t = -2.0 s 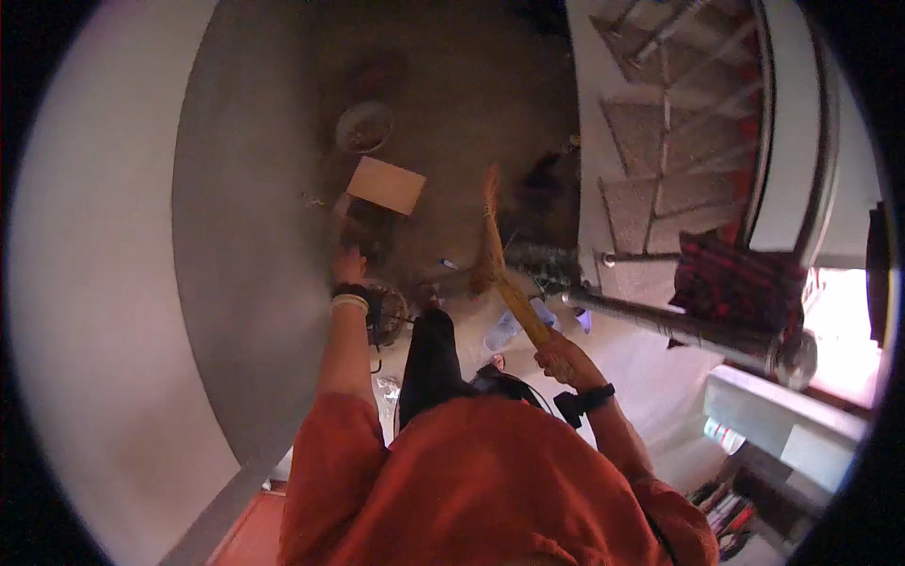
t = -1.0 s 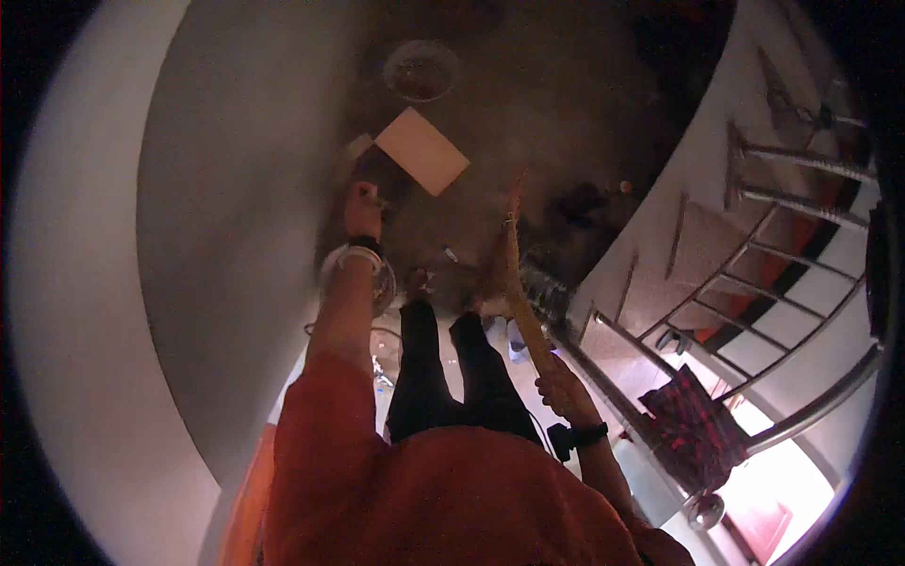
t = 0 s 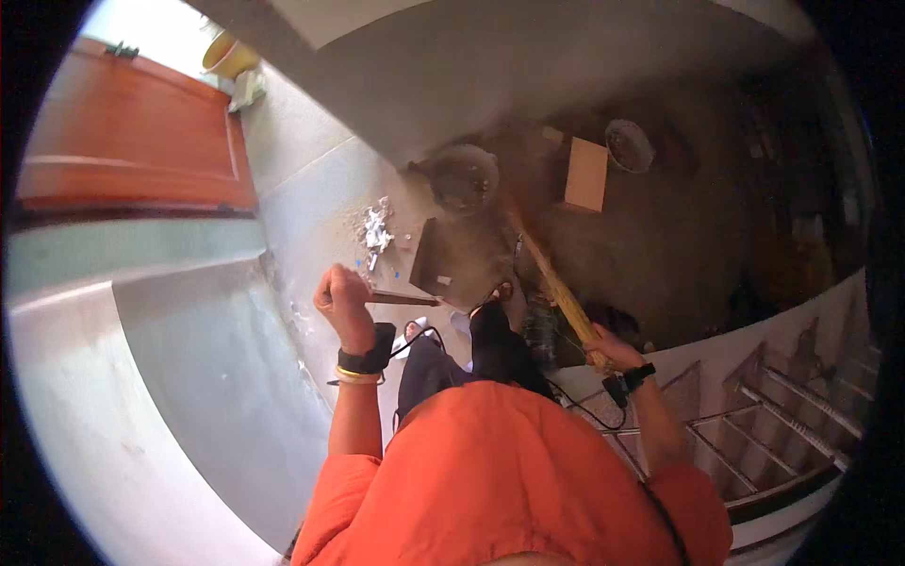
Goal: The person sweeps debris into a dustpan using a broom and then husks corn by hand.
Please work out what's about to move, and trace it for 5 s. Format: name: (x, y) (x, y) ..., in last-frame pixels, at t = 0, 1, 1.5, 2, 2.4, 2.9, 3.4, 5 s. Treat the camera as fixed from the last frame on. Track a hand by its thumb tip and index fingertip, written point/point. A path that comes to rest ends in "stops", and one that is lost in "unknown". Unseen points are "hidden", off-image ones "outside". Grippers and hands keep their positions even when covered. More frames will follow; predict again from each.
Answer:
straw broom: (544, 269) (361, 324) (358, 314) (359, 296) (351, 318) (329, 400) (360, 402) (284, 450)
long-handled metal dustpan: (455, 266) (273, 398) (294, 448) (319, 459) (327, 465) (353, 465) (368, 467) (330, 497)
left hand: (336, 263)/(347, 288) (249, 454)/(267, 461) (289, 522)/(306, 521) (317, 542)/(334, 539) (322, 530)/(339, 526) (340, 515)/(355, 513) (357, 511)/(371, 507) (330, 534)/(347, 531)
right hand: (584, 339)/(583, 324) (427, 360)/(426, 342) (411, 341)/(411, 327) (390, 306)/(395, 302) (389, 327)/(393, 320) (377, 404)/(372, 388) (372, 378)/(374, 381) (321, 440)/(329, 438)

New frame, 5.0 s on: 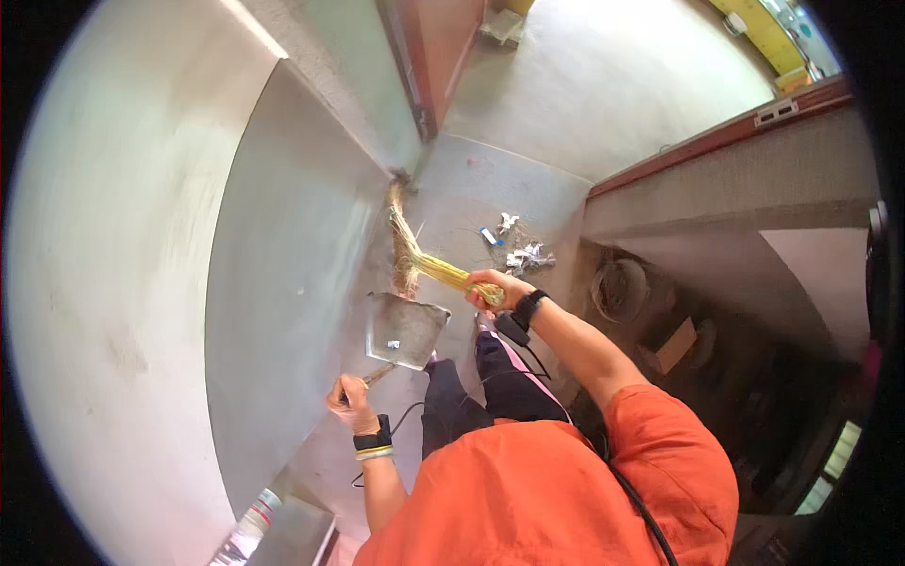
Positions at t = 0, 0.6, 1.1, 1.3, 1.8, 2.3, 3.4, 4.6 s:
straw broom: (417, 258) (468, 235) (483, 188) (490, 257) (538, 229) (550, 248) (559, 335) (533, 377)
long-handled metal dustpan: (403, 333) (407, 341) (417, 298) (414, 301) (455, 324) (451, 320) (445, 339) (434, 358)
left hand: (344, 372)/(357, 392) (364, 383)/(370, 398) (393, 337)/(394, 355) (389, 333)/(384, 350) (433, 356)/(426, 369) (418, 346)/(412, 357) (442, 362)/(433, 362) (417, 375)/(410, 373)
right hand: (467, 275)/(470, 283) (524, 272)/(515, 279) (524, 239)/(510, 252) (535, 332)/(520, 343) (580, 332)/(575, 312) (556, 319)/(546, 330) (524, 402)/(558, 388) (508, 513)/(526, 486)

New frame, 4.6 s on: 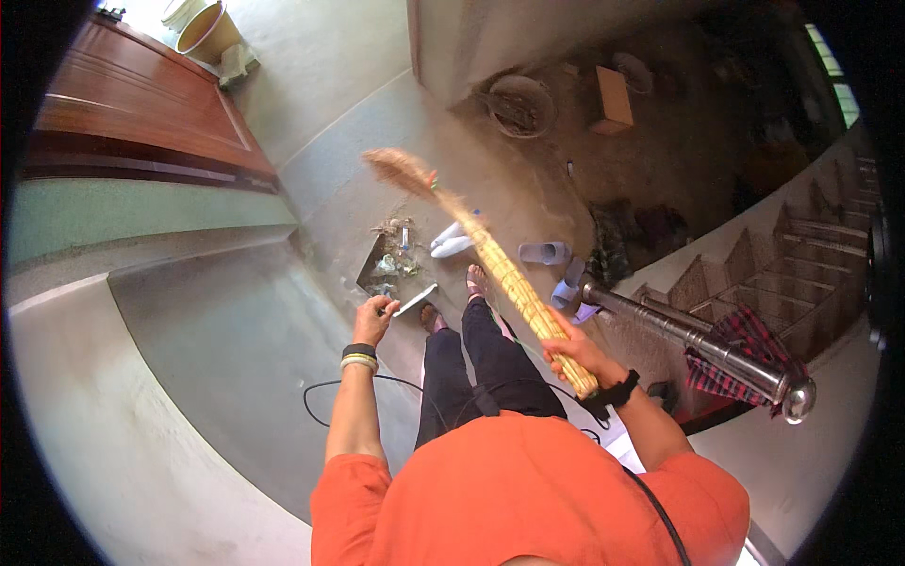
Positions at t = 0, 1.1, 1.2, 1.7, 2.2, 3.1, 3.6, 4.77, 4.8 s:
straw broom: (467, 224) (390, 183) (381, 196) (395, 273) (436, 229) (356, 172) (391, 287) (393, 311) (391, 310)
long-handled metal dustpan: (396, 276) (388, 288) (389, 286) (388, 296) (398, 302) (373, 309) (362, 323) (391, 341) (384, 344)
pair of white insoles: (452, 241) (452, 241) (452, 241) (431, 254) (409, 269) (382, 290) hidden (373, 345) (378, 339)
pile of paper scraps and debris: (394, 252) (374, 276) (375, 275) (385, 291) (383, 293) (359, 312) hidden hidden hidden
left hand: (397, 300)/(392, 303) (383, 307)/(386, 314) (384, 300)/(387, 308) (385, 326)/(386, 331) (394, 325)/(397, 331) (378, 339)/(383, 343) (369, 319)/(379, 321) (380, 341)/(388, 340) (382, 342)/(389, 342)
right hand: (546, 342)/(546, 307) (428, 254)/(432, 220) (417, 263)/(423, 235) (490, 341)/(477, 313) (459, 292)/(464, 276) (404, 217)/(401, 183) (455, 332)/(449, 295) (482, 323)/(458, 289) (483, 321)/(460, 287)

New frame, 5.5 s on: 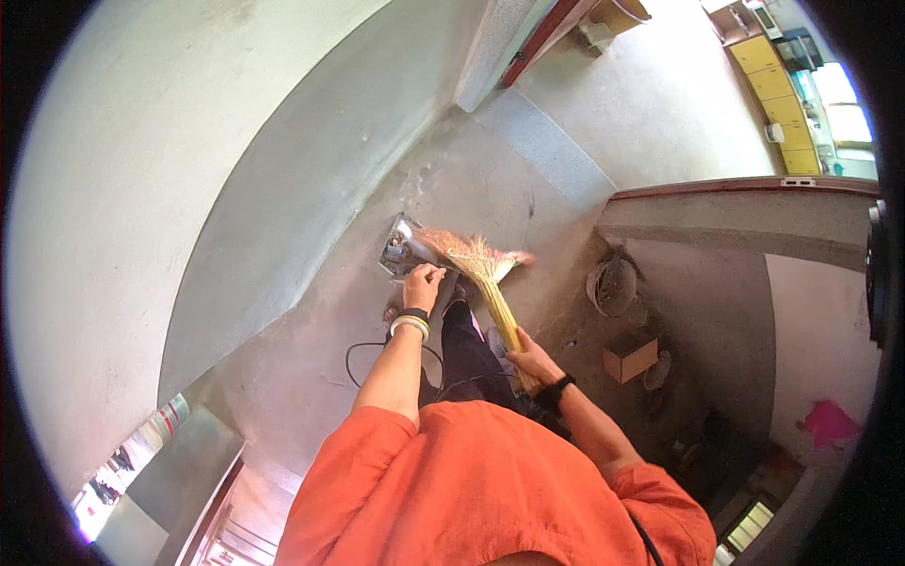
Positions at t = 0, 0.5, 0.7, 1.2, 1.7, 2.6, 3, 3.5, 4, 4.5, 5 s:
straw broom: (486, 283) (519, 276) (499, 287) (497, 268) (484, 289) (476, 282) (474, 275) (441, 325) (466, 304) (417, 353) (435, 374)
long-handled metal dustpan: (407, 250) (390, 264) (401, 263) (391, 270) (388, 273) (390, 279) (370, 297) (345, 321) (338, 338) (333, 346) (307, 370)
pair of white insoles: (417, 243) (451, 224) (451, 224) (403, 266) (390, 277) (401, 284) (377, 304) (351, 325) (343, 344) (339, 356) (308, 377)
pile of paper scraps and debris: (396, 245) (379, 266) (390, 261) (378, 270) (376, 270) (378, 277) (358, 292) (334, 321) (325, 338) (321, 345) (295, 370)
left hand: (443, 265)/(437, 270) (426, 286)/(420, 287) (435, 286)/(430, 289) (412, 290)/(408, 292) (407, 290)/(403, 293) (405, 309)/(400, 312) (379, 329)/(375, 330) (379, 339)/(374, 340) (353, 363)/(351, 364) (350, 367)/(347, 369) (316, 394)/(315, 393)
right hand: (508, 350)/(519, 322) (520, 348)/(537, 323) (492, 356)/(506, 334) (517, 349)/(530, 316) (516, 367)/(527, 333) (497, 338)/(493, 332) (499, 348)/(502, 325) (457, 380)/(466, 360) (475, 362)/(481, 340) (453, 408)/(456, 387) (440, 409)/(441, 409)

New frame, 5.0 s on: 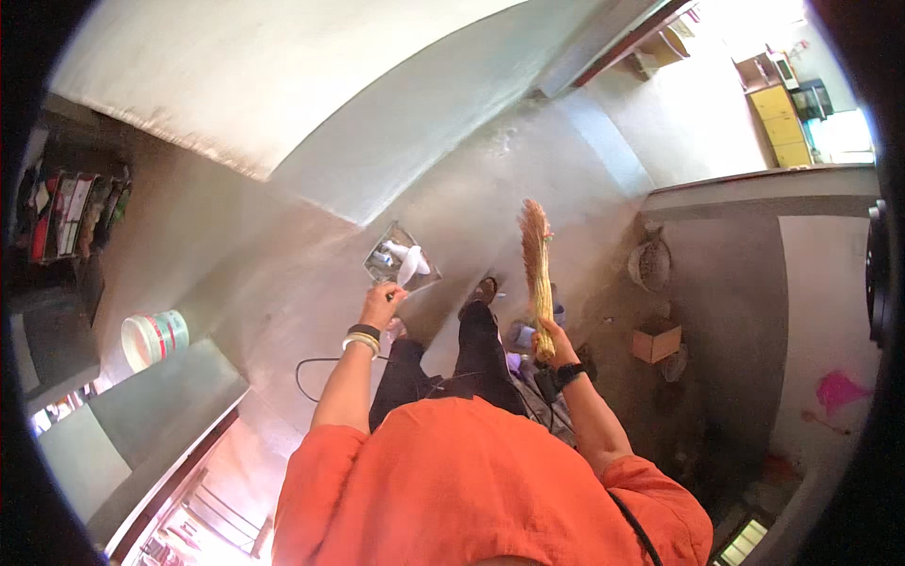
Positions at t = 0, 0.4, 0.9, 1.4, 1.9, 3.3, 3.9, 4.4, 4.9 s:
straw broom: (539, 276) (467, 263) (517, 226) (439, 280) (513, 294) (324, 332) (280, 303) (239, 308) (235, 308)
long-handled metal dustpan: (400, 260) (369, 277) (368, 280) (371, 278) (346, 301) (284, 339) (262, 350) (246, 356) (226, 347)
pair of white insoles: (409, 260) (378, 279) (376, 277) (381, 278) (354, 298) hidden (266, 346) (243, 346) (221, 329)
pile of paper scraps and debris: (385, 259) (354, 275) (355, 279) (358, 278) (332, 298) hidden (259, 356) (241, 362) (224, 358)
left hand: (404, 290)/(401, 290) (382, 309)/(378, 309) (384, 308)/(382, 313) (383, 306)/(380, 308) (340, 330)/(338, 331) (307, 356)/(307, 358) (284, 354)/(285, 355) (255, 367)/(256, 365) (238, 353)/(239, 354)
right hand: (541, 313)/(538, 317) (496, 312)/(487, 318) (513, 274)/(519, 266) (486, 334)/(481, 320) (521, 341)/(520, 337) (351, 362)/(354, 356) (304, 337)/(312, 322) (277, 323)/(281, 309) (260, 320)/(266, 306)

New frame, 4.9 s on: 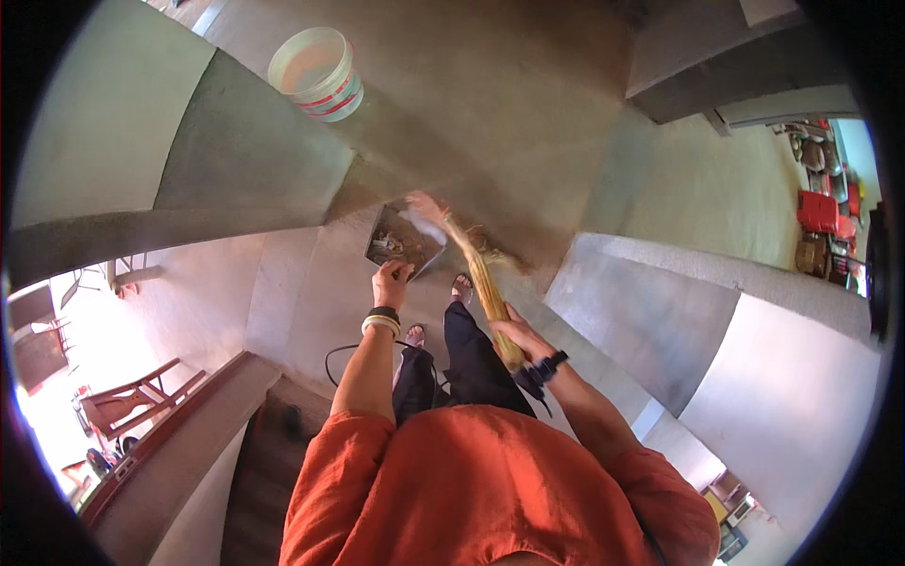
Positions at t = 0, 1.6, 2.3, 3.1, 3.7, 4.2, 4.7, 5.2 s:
straw broom: (474, 259) (416, 194) (418, 180) (219, 282) (44, 379) (44, 310) (33, 312) (62, 268)
long-handled metal dustpan: (404, 241) (353, 224) (322, 255) (205, 399) (123, 506) (56, 419) (62, 385) (70, 378)
pair of white insoles: (424, 226) (350, 218) (316, 250) (197, 393) (116, 498) (52, 412) (60, 381) (68, 374)
pile of paper scraps and debris: (389, 241) (360, 236) (330, 269) (211, 422) (140, 524) (65, 437) (68, 398) (76, 393)
left hand: (409, 264)/(405, 263) (339, 231)/(344, 236) (306, 276)/(313, 276) (228, 411)/(235, 409) (120, 510)/(127, 506) (60, 435)/(65, 433) (67, 403)/(73, 403) (80, 412)/(86, 412)
right hand: (491, 320)/(494, 302) (459, 247)/(458, 213) (470, 198)/(473, 196) (242, 269)/(271, 284) (40, 392)/(59, 392) (44, 289)/(43, 296) (30, 320)/(37, 321) (71, 318)/(77, 290)

